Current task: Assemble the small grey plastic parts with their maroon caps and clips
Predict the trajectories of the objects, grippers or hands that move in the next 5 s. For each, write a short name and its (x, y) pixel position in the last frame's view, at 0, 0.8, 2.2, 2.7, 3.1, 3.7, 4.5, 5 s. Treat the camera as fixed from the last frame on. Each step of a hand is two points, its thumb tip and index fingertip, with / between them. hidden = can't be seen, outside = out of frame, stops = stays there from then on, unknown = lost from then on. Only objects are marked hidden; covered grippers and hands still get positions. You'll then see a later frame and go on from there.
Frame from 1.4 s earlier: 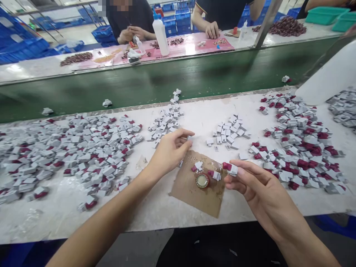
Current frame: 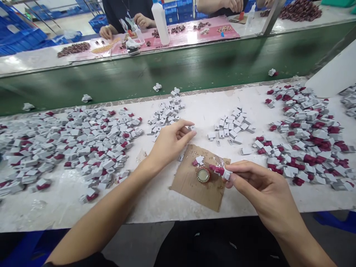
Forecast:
grey plastic part with maroon cap: (224, 174) (206, 176) hidden hidden (210, 73) (145, 91) stops
grey plastic part with maroon cap: (273, 72) (273, 72) (273, 72) (273, 72) (273, 72) (238, 144) (255, 172) (248, 176)
small grey plastic clip: (192, 128) (193, 130) (238, 125) (231, 125) hidden hidden hidden hidden
left hand: (197, 134)/(196, 129) (190, 134)/(197, 130) (254, 131)/(246, 125) (236, 130)/(237, 127) (206, 83)/(208, 81) (178, 119)/(179, 115) (191, 141)/(185, 138) (184, 141)/(182, 140)
right hand: (228, 173)/(224, 171) (215, 179)/(208, 183) (258, 128)/(259, 126) (239, 129)/(236, 127) (228, 80)/(224, 69) (240, 158)/(240, 154) (251, 179)/(242, 171) (253, 179)/(246, 177)

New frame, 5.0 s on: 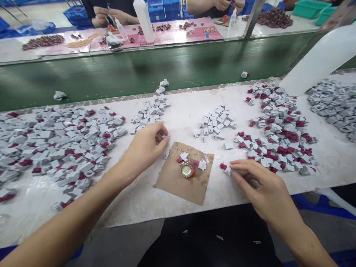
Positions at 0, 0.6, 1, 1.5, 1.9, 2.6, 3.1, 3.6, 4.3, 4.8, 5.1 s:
grey plastic part with maroon cap: (226, 168) (214, 180) (184, 179) (179, 177) (188, 157) (214, 138) (207, 137) (185, 84) (169, 78) stops
grey plastic part with maroon cap: (244, 74) (244, 74) (244, 74) (244, 74) (244, 74) (244, 74) (244, 74) (190, 78) (222, 156) (227, 165) (198, 166)
small grey plastic clip: (165, 136) (160, 148) (172, 155) (172, 145) (179, 143) (205, 137) (202, 142) hidden hidden hidden hidden
left hand: (169, 139)/(167, 139) (165, 151)/(163, 146) (177, 158)/(176, 154) (182, 152)/(176, 145) (185, 146)/(183, 142) (215, 148)/(205, 138) (218, 153)/(206, 144) (187, 96)/(183, 92) (165, 109)/(168, 104) (185, 116)/(184, 115) (179, 120)/(183, 123)
right hand: (234, 173)/(228, 172) (222, 184)/(216, 182) (202, 176)/(192, 177) (195, 173)/(187, 180) (202, 156)/(200, 153) (220, 139)/(219, 135) (211, 142)/(209, 139) (190, 80)/(183, 73) (225, 165)/(222, 160) (230, 171)/(226, 168) (209, 173)/(202, 172)

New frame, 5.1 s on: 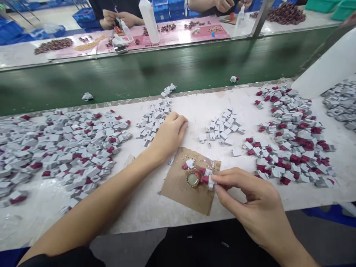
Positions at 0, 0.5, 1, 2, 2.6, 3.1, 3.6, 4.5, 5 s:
grey plastic part with maroon cap: (209, 181) (189, 182) (242, 142) (210, 133) (181, 87) (192, 85) (115, 83) stops
grey plastic part with maroon cap: (234, 79) (234, 79) (234, 79) (234, 79) (234, 79) (223, 113) (242, 183) (199, 183) (197, 184)
small grey plastic clip: (188, 121) (186, 128) (221, 137) (213, 138) hidden hidden hidden hidden hidden
left hand: (185, 124)/(188, 127) (185, 131)/(189, 130) (229, 141)/(223, 136) (220, 143)/(219, 141) (184, 96)/(180, 92) (188, 93)/(188, 88) (170, 112)/(171, 112) (195, 148)/(195, 141) (198, 148)/(197, 141)
right hand: (218, 184)/(210, 183) (203, 182)/(195, 194) (245, 142)/(248, 138) (219, 142)/(224, 138) (195, 87)/(187, 79) (223, 115)/(219, 113) (246, 189)/(242, 185) (207, 185)/(202, 182) (207, 185)/(200, 186)

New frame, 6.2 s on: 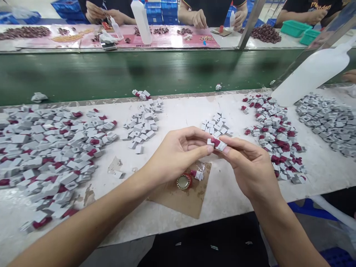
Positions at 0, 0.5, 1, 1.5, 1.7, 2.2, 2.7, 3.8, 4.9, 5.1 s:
grey plastic part with maroon cap: (219, 145) (205, 116) (183, 85) (172, 84) (177, 87) (147, 89) (117, 90) stops
grey plastic part with maroon cap: (219, 87) (219, 87) (229, 97) (239, 106) (243, 109) (262, 120) (264, 118) (245, 172) (246, 168) (237, 168)
grey plastic part with maroon cap: hidden (251, 71) (251, 71) (251, 71) (251, 71) (251, 71) (251, 71) (226, 82) hidden hidden
small grey plastic clip: (210, 142) (200, 114) hidden hidden hidden hidden hidden hidden hidden hidden
left hand: (217, 148)/(216, 143) (202, 117)/(201, 116) (181, 90)/(179, 86) (152, 97)/(152, 93) (175, 90)/(175, 87) (169, 86)/(171, 83) (221, 93)/(222, 87) (222, 89)/(225, 83) (198, 119)/(199, 122) (191, 123)/(194, 125)
right hand: (222, 147)/(221, 140) (208, 116)/(206, 110) (201, 86)/(198, 88) (234, 110)/(233, 113) (242, 119)/(240, 121) (257, 132)/(252, 133) (252, 141)/(246, 136) (241, 186)/(235, 180) (240, 180)/(232, 174) (230, 173)/(226, 172)

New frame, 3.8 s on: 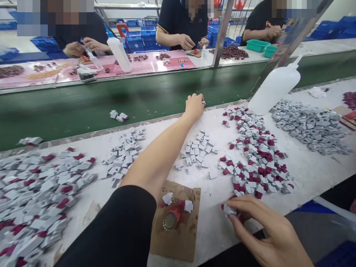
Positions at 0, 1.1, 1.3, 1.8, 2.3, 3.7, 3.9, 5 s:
grey plastic part with maroon cap: (229, 210) (228, 205) (216, 211) (166, 253) (160, 248) (211, 189) (209, 190) (174, 104)
grey plastic part with maroon cap: (204, 103) hidden hidden (228, 124) (228, 124) (228, 124) (228, 124) (205, 100)
small grey plastic clip: hidden hidden hidden (163, 156) (159, 159) (201, 173) (202, 176) hidden
left hand: (204, 106)/(205, 101) (183, 142)/(185, 145) (177, 147)/(179, 149) (164, 159)/(169, 154) (158, 165)/(163, 161) (215, 185)/(204, 175) (215, 189)/(206, 179) (177, 105)/(171, 106)
right hand: (233, 215)/(226, 210) (231, 207)/(223, 201) (220, 204)/(216, 200) (189, 229)/(182, 240) (185, 228)/(180, 248) (216, 177)/(219, 174) (214, 180)/(214, 178) (201, 100)/(202, 99)

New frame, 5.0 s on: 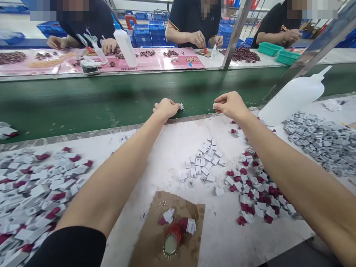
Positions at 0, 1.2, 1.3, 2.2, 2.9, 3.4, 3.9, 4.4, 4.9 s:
grey plastic part with maroon cap: (181, 107) (153, 120) stops
grey plastic part with maroon cap: (216, 106) hidden hidden hidden hidden (207, 137) (179, 112) (173, 127) (173, 127)
grey plastic part with maroon cap: hidden (251, 140) (251, 140) (251, 140) (251, 140) (251, 140) (246, 161) (240, 181) (251, 252)
small grey plastic clip: hidden (184, 152) (184, 152) (203, 171) (221, 184) hidden hidden hidden hidden
small grey plastic clip: hidden hidden hidden hidden hidden hidden hidden (204, 149) (192, 161)
left hand: (184, 108)/(177, 109) (180, 157)/(186, 154) (182, 157)/(186, 154) (213, 182)/(206, 169) (231, 197)/(228, 186) (206, 133)/(201, 132) (184, 114)/(179, 113) (202, 154)/(203, 150) (197, 163)/(195, 158)
right hand: (210, 106)/(211, 105) (194, 258)/(183, 260) (191, 256)/(178, 251) (239, 190)/(238, 177) (232, 189)/(230, 180) (225, 131)/(221, 121) (216, 107)/(214, 106) (232, 171)/(234, 170) (241, 220)/(232, 219)

